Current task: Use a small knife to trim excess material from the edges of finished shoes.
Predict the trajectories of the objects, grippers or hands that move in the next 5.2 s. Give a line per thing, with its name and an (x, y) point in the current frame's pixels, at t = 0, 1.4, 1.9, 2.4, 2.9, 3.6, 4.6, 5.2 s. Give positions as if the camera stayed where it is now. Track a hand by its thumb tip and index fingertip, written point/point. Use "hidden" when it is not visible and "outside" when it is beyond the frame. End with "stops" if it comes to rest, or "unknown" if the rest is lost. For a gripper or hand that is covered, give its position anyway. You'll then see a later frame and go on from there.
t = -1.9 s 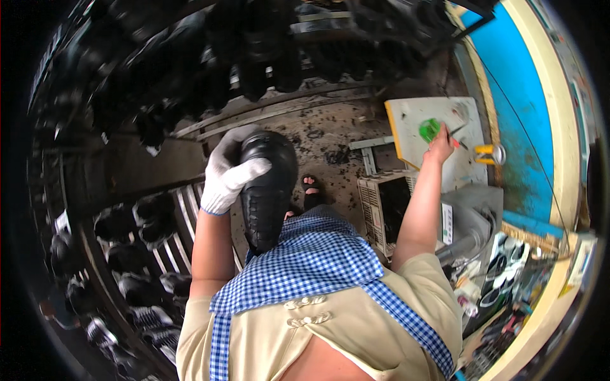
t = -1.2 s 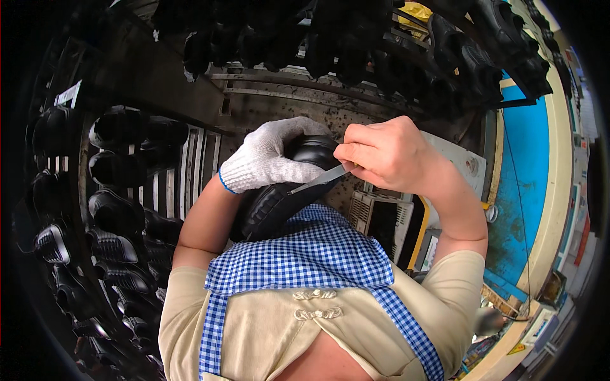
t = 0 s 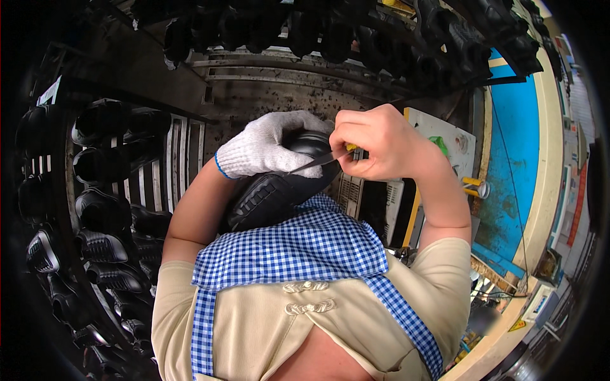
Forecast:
small knife with yellow handle: (334, 156) (334, 155) (327, 162) (346, 143) (345, 134) (339, 131) (307, 130) (266, 113)
black rubber shoe: (284, 185) (291, 182) (280, 186) (283, 183) (292, 178) (297, 177) (260, 188) (159, 201)
left hand: (320, 173)/(322, 134) (322, 176)/(327, 141) (315, 173)/(323, 142) (317, 174)/(323, 144) (315, 171)/(323, 139) (309, 172)/(316, 140) (227, 174)/(232, 167) (185, 207)/(188, 198)
right hand: (346, 157)/(347, 149) (349, 156)/(349, 148) (343, 159)/(345, 151) (341, 157)/(344, 150) (336, 153)/(340, 149) (333, 156)/(337, 150) (291, 150)/(289, 126) (263, 122)/(263, 120)

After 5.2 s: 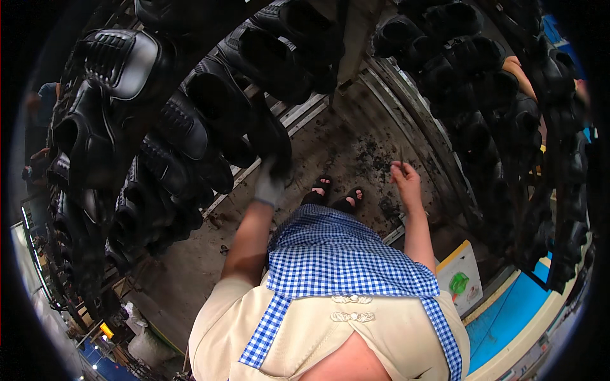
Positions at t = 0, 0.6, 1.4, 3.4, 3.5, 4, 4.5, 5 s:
small knife with yellow handle: (401, 164) (419, 193) (451, 225) (470, 271) (468, 287) (445, 305) (461, 240) (440, 216)
black rubber shoe: (269, 135) (310, 129) stops
black rubber shoe: (286, 84) (280, 86) (443, 209) (467, 242) (465, 239) (468, 240) (461, 222) (424, 191)
left hand: (273, 158)/(279, 152) (306, 97)/(292, 88) (427, 207)/(429, 200) (464, 238)/(461, 239) (463, 234)/(460, 235) (465, 232)/(462, 232) (444, 221)/(448, 221) (435, 218)/(413, 216)
right hand: (394, 167)/(393, 165) (426, 182)/(416, 178) (431, 219)/(454, 206) (471, 276)/(470, 273) (468, 287)/(468, 284) (450, 298)/(449, 296) (463, 237)/(472, 231) (440, 223)/(448, 222)

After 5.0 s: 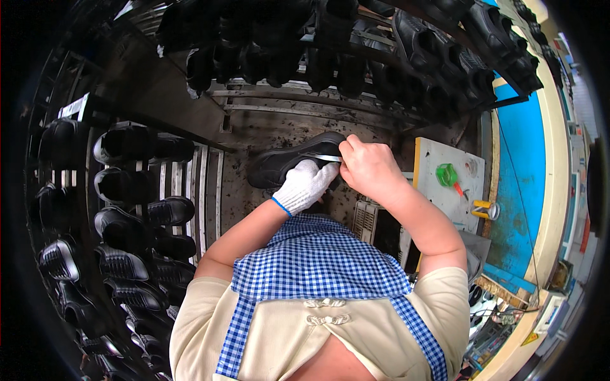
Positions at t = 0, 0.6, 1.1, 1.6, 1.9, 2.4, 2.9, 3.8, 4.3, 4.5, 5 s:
small knife with yellow handle: (337, 159) (338, 166) (343, 169) (358, 178) (364, 178) (368, 163) (342, 150) (316, 127) (341, 127) (336, 127) (381, 145)
black rubber shoe: (294, 160) (282, 168) (284, 165) (298, 169) (307, 176) (322, 170) (310, 148) (284, 134) (287, 143) (285, 145) (311, 148)
left hand: (335, 165)/(321, 180) (325, 184)/(320, 179) (330, 184)/(325, 186) (332, 182)/(321, 188) (333, 183)/(329, 186) (323, 174)/(332, 173) (315, 152)/(322, 141) (309, 139)/(306, 124) (316, 156)/(312, 137) (320, 160)/(318, 141) (306, 150)/(315, 137)
right hand: (346, 164)/(350, 156) (337, 172)/(342, 165) (343, 173)/(349, 168) (351, 174)/(355, 173) (356, 176)/(360, 173) (350, 169)/(356, 154) (359, 176)/(348, 155) (324, 155)/(320, 132) (326, 138)/(339, 126) (332, 135)/(344, 132) (356, 158)/(363, 139)

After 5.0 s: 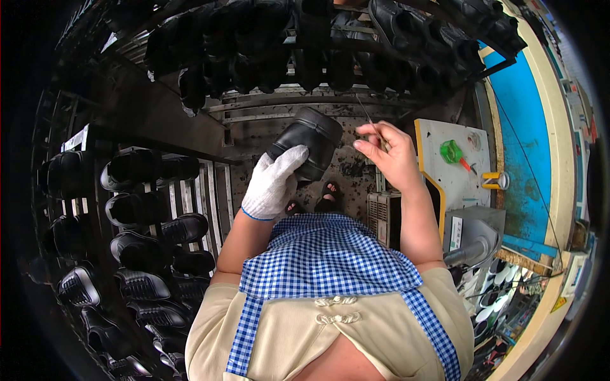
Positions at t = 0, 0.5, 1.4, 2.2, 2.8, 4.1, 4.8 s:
small knife with yellow handle: (375, 130) (361, 144) (349, 145) (355, 168) (371, 152) (437, 146) (465, 175)
black rubber shoe: (305, 145) (296, 153) (297, 161) (310, 196) (318, 191) (374, 160) (365, 164)
left hand: (300, 148)/(307, 134) (325, 189)/(332, 168) (278, 126)/(271, 98) (351, 176)/(341, 138) (352, 174)/(346, 144) (404, 131)/(383, 115) (389, 133)/(375, 118)
right hand: (352, 148)/(356, 128) (350, 169)/(339, 126) (336, 150)/(332, 144) (371, 169)/(373, 156) (373, 159)/(376, 150) (447, 152)/(441, 150) (460, 166)/(457, 167)

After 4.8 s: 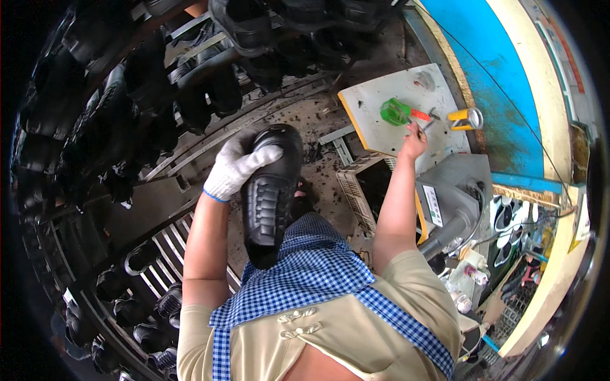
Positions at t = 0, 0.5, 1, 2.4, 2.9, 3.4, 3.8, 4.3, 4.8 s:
small knife with yellow handle: (422, 128) (303, 151) (247, 220) (252, 243) (260, 231) (267, 213) (266, 210) (262, 211) (265, 206)
black rubber shoe: (271, 193) (236, 232) (211, 282) (203, 299) (205, 295) (202, 296) (203, 295) (216, 292) (218, 286)
left hand: (279, 154)/(271, 133) (255, 196)/(252, 165) (247, 236)/(235, 194) (240, 255)/(233, 205) (241, 251)/(232, 208) (240, 256)/(241, 211) (238, 257)/(242, 213) (245, 257)/(249, 211) (244, 255)/(250, 210)
right hand: (413, 120)/(411, 122) (301, 152)/(294, 144) (263, 215)/(256, 209) (262, 230)/(252, 229) (264, 223)/(256, 224) (265, 218)/(256, 218) (263, 221)/(257, 217) (268, 222)/(263, 216) (270, 218)/(265, 213)

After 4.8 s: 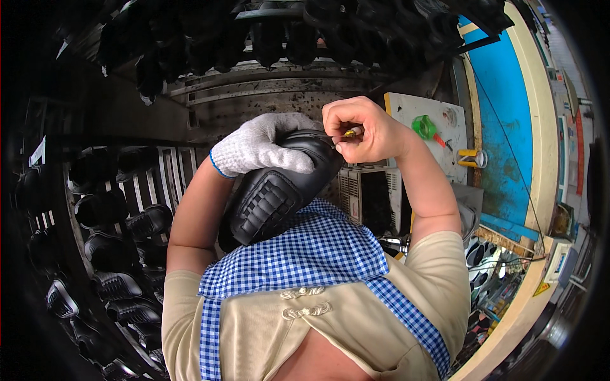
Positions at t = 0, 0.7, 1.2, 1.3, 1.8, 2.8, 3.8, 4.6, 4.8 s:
small knife with yellow handle: (343, 134) (324, 157) (343, 156) (346, 153) (340, 127) (246, 141) (279, 126) (317, 158) (311, 152)
black rubber shoe: (280, 189) (271, 183) (269, 184) (270, 183) (245, 149) (173, 185) (146, 190) stops
black rubber shoe: (137, 159) (137, 159) (137, 159) (137, 159) (137, 159) (137, 159) (215, 132) (261, 130) (253, 136)
left hand: (312, 170)/(318, 137) (307, 159)/(308, 129) (307, 163)/(310, 129) (309, 161)/(311, 130) (254, 115)/(251, 86) (202, 194)/(206, 185) (196, 131)/(207, 123) (305, 134)/(305, 132) (300, 136)/(299, 147)
right hand: (341, 149)/(342, 140) (341, 142)/(330, 136) (338, 139)/(334, 132) (340, 137)/(336, 130) (340, 133)/(335, 119) (236, 155)/(231, 135) (265, 148)/(267, 114) (341, 137)/(332, 126) (329, 131)/(330, 129)

